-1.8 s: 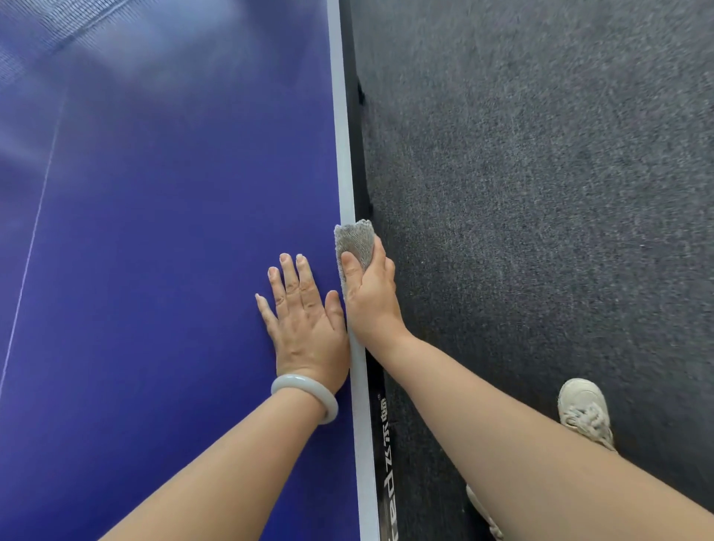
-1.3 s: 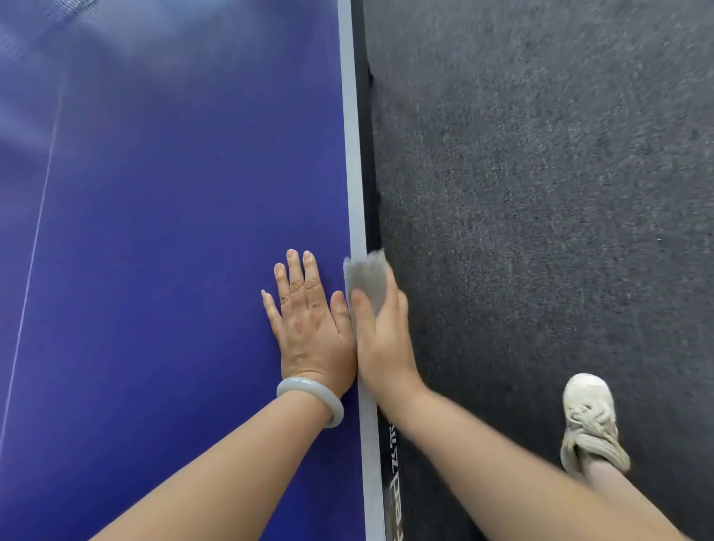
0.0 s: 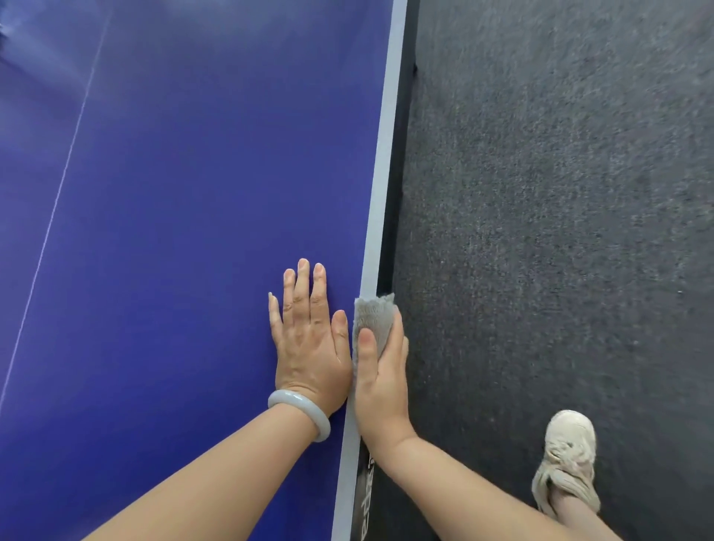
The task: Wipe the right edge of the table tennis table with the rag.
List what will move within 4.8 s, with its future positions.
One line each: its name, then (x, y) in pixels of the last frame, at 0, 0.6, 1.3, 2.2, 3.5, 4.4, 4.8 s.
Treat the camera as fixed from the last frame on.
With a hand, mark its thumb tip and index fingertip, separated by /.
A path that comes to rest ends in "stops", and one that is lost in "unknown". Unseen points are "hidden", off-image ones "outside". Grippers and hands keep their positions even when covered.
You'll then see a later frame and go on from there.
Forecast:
gray rag: (374, 320) (388, 176) (388, 183) (406, 31) (399, 54) outside outside
left hand: (336, 311)/(316, 269) (338, 313)/(318, 278) (355, 114)/(342, 76) (346, 117)/(341, 82) (358, 36)/(351, 9) outside outside
right hand: (364, 329)/(390, 299) (380, 177)/(406, 174) (381, 180)/(399, 175) (399, 24)/(413, 39) (386, 48)/(411, 52) outside outside

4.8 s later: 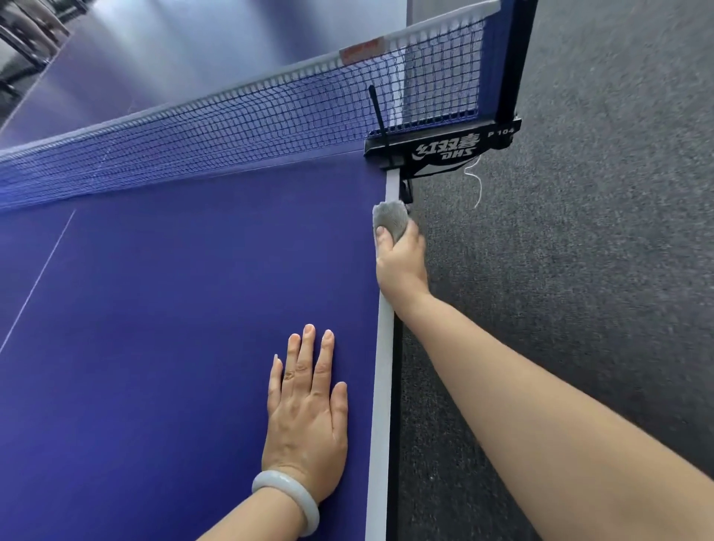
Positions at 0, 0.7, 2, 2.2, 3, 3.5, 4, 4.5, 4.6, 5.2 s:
gray rag: (390, 220) (385, 258) (388, 358) (390, 293) (385, 448) outside outside outside outside outside
left hand: (336, 382)/(324, 332) (335, 384)/(322, 331) (337, 386)/(324, 330) (336, 385)/(324, 330) (330, 438)/(320, 387) outside outside outside outside outside
right hand: (380, 229)/(403, 222) (374, 265)/(399, 256) (376, 368)/(396, 345) (378, 297)/(396, 298) (369, 468)/(396, 433) outside outside outside outside outside

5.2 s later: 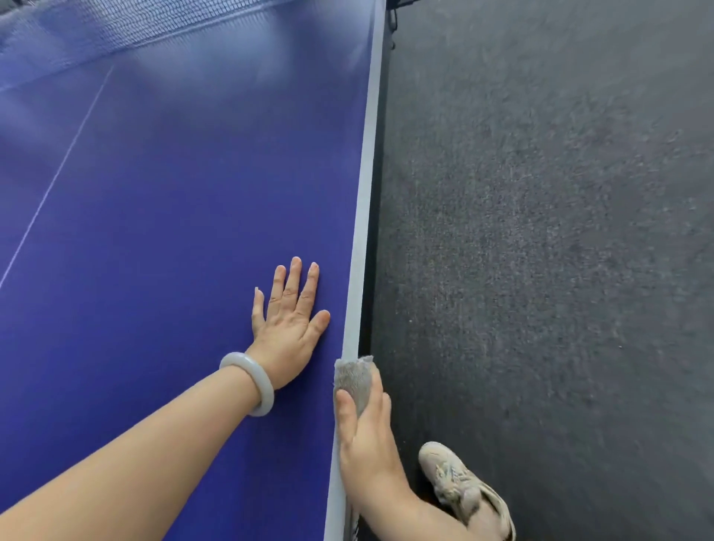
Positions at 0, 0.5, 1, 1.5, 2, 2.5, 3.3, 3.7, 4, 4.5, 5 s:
gray rag: (354, 384) (352, 400) (359, 303) (344, 491) (351, 425) (348, 416) outside outside outside outside outside
left hand: (320, 307)/(308, 264) (321, 305)/(311, 262) (318, 391)/(307, 340) (297, 489)/(284, 420) (299, 475)/(288, 418) (296, 472)/(291, 413) outside outside outside outside outside
right hand: (339, 389)/(369, 353) (339, 407)/(365, 372) (349, 308)/(373, 303) (330, 511)/(363, 450) (333, 446)/(361, 410) (333, 428)/(360, 401) outside outside outside outside outside

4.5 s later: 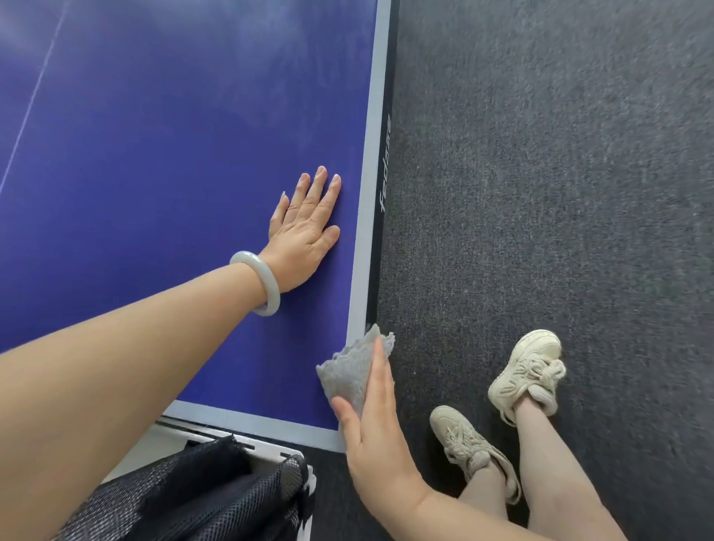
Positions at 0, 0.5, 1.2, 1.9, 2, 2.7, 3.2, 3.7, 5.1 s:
gray rag: (354, 371) (350, 372) (362, 279) (378, 85) (381, 45) outside outside outside outside
left hand: (330, 222)/(334, 175) (330, 223)/(334, 175) (342, 173)/(344, 132) (349, 76)/(337, 36) (348, 76)/(337, 34) (351, 76)/(335, 24) outside outside outside
right hand: (337, 392)/(379, 335) (324, 392)/(376, 341) (349, 284)/(383, 252) (367, 72)/(393, 80) (371, 32)/(396, 46) outside/(396, 1) outside outside outside

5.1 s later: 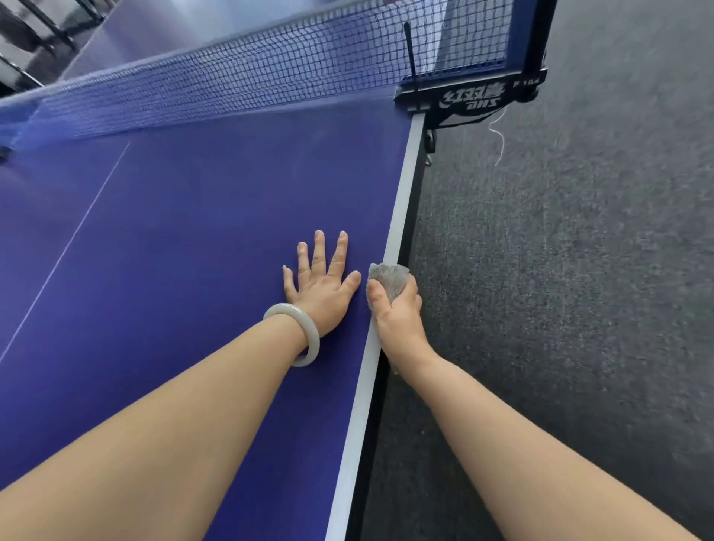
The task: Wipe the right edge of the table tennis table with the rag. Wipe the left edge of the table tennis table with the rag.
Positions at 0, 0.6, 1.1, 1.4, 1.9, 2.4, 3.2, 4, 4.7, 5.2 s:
gray rag: (388, 283) (390, 267) (408, 188) (406, 191) (411, 188) (420, 146) (544, 229) outside (476, 30) (427, 92)
left hand: (353, 270)/(341, 232) (353, 272)/(340, 232) (354, 250)/(344, 217) (381, 184)/(373, 150) (382, 188)/(375, 148) (381, 189)/(376, 152) (433, 203)/(413, 182) outside (405, 17)/(410, 23) (404, 2)/outside
right hand: (369, 280)/(403, 269) (372, 261)/(408, 250) (396, 181)/(420, 177) (394, 186)/(421, 180) (399, 178)/(422, 176) (407, 142)/(420, 152) (517, 205)/(519, 218) outside outside/(462, 38) (411, 76)/(431, 100)

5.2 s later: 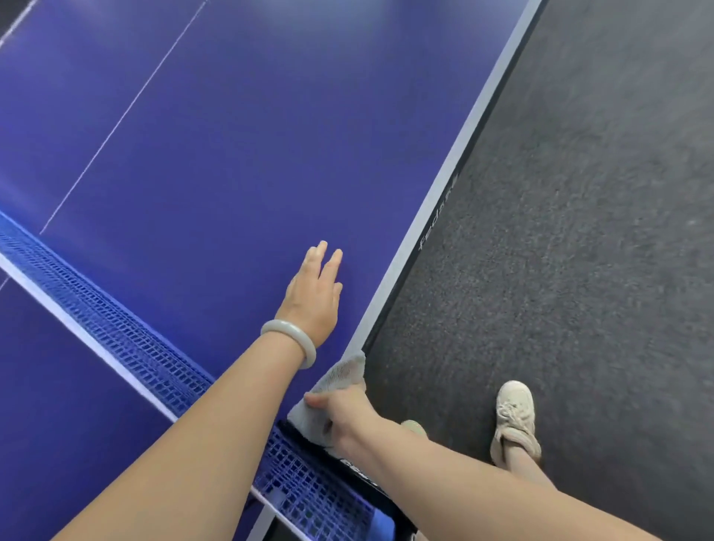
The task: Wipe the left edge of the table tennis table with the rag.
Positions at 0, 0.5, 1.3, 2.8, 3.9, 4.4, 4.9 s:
gray rag: (328, 399) (384, 289) (386, 297) (440, 181) (441, 201) (465, 150) (482, 105)
left hand: (335, 280)/(333, 247) (338, 272)/(333, 235) (380, 237)/(381, 206) (377, 237)/(378, 208) (428, 170)/(418, 150) (426, 154)/(412, 131) (432, 151)/(414, 130)
right hand: (302, 404)/(344, 378) (358, 291)/(364, 278) (402, 281)/(417, 265) (448, 181)/(460, 176) (455, 171)/(441, 179) (487, 125)/(464, 134) (501, 93)/(500, 105)

